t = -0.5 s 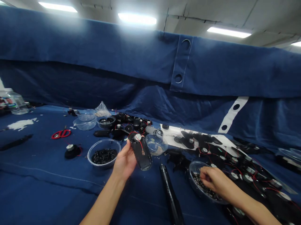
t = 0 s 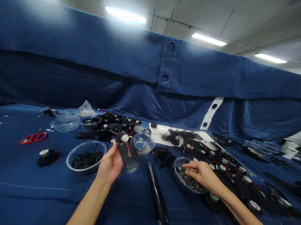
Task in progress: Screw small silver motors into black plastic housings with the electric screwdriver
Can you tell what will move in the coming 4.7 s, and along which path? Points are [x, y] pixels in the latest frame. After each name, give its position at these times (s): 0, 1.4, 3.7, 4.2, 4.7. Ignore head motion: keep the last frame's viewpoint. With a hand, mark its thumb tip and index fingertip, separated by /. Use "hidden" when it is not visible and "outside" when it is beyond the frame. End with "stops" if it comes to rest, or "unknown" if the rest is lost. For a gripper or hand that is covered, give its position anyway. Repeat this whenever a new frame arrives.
black housing with silver motor: [128, 153] [138, 191] [141, 197] [141, 195] [134, 173]
left hand: [118, 143]/[124, 135] [131, 205]/[128, 188] [139, 209]/[140, 191] [138, 206]/[137, 187] [121, 156]/[129, 153]
right hand: [186, 171]/[181, 170] [147, 202]/[147, 207] unknown

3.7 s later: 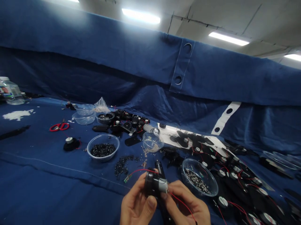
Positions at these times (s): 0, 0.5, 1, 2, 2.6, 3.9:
black electric screwdriver: [164, 203] [164, 203] [164, 203] hidden [204, 157] [202, 155]
black housing with silver motor: [154, 185] [153, 184] [148, 164] [148, 157] [154, 159] [155, 161]
left hand: [153, 194]/[152, 180] [151, 191]/[149, 177] [136, 148]/[142, 147] [143, 142]/[147, 142] [147, 146]/[152, 142] [151, 149]/[155, 147]

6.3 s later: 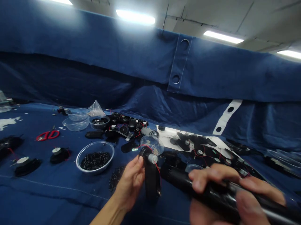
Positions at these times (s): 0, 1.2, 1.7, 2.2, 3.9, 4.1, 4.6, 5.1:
black electric screwdriver: [228, 197] [234, 194] [227, 198] [231, 194] hidden hidden hidden hidden
black housing with silver motor: [151, 174] [151, 175] [151, 177] [141, 172] [127, 171] [130, 168] [150, 166] [152, 168]
left hand: [144, 157]/[149, 155] [145, 159]/[150, 157] [146, 160]/[152, 159] [136, 151]/[148, 151] [132, 150]/[134, 159] [129, 148]/[132, 152] [140, 151]/[144, 156] [141, 152]/[144, 157]
right hand: [235, 181]/[244, 177] [214, 164]/[233, 175] [210, 183]/[235, 183] [211, 172]/[216, 166] [134, 152]/[133, 161] [135, 152]/[135, 156] [152, 147]/[143, 155] [151, 147]/[143, 157]

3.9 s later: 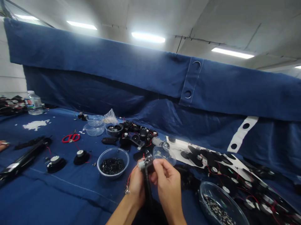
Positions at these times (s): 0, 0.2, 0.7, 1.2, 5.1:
black housing with silver motor: [147, 178] [149, 176] [167, 176] [169, 179] hidden
left hand: [151, 158]/[151, 167] [147, 156]/[149, 160] [158, 160]/[161, 165] [160, 161]/[161, 167] unknown
right hand: [155, 160]/[151, 169] [154, 160]/[153, 164] [168, 158]/[158, 164] [167, 158]/[159, 167] outside

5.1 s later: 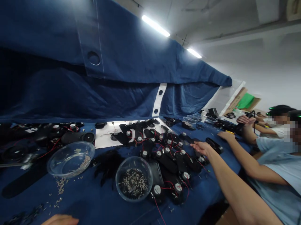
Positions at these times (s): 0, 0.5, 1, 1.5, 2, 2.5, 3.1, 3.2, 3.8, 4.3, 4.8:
black housing with silver motor: [157, 180] [157, 180] [157, 180] [172, 188] outside outside outside outside outside outside [20, 197]
black housing with silver motor: [174, 186] [174, 186] [174, 186] [174, 186] [174, 186] [174, 186] [174, 186] [174, 186] [174, 186] [174, 186] [187, 182]
right hand: [194, 133]/[194, 134] [175, 194]/[178, 178] [170, 194]/[169, 172] [174, 176]/[175, 163] outside/[79, 201] outside/[75, 196] outside/[30, 223] outside outside [126, 209]/[127, 196] [180, 188]/[185, 173]

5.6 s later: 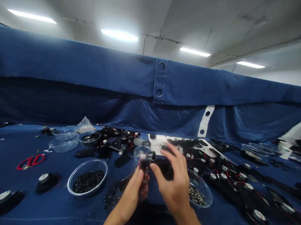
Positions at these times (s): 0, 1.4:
black housing with silver motor: [143, 169] [126, 169]
black housing with silver motor: [166, 164] [256, 216]
left hand: [143, 172]/[151, 171] [124, 164]/[137, 176]
right hand: [154, 166]/[158, 152] [245, 210]/[246, 198]

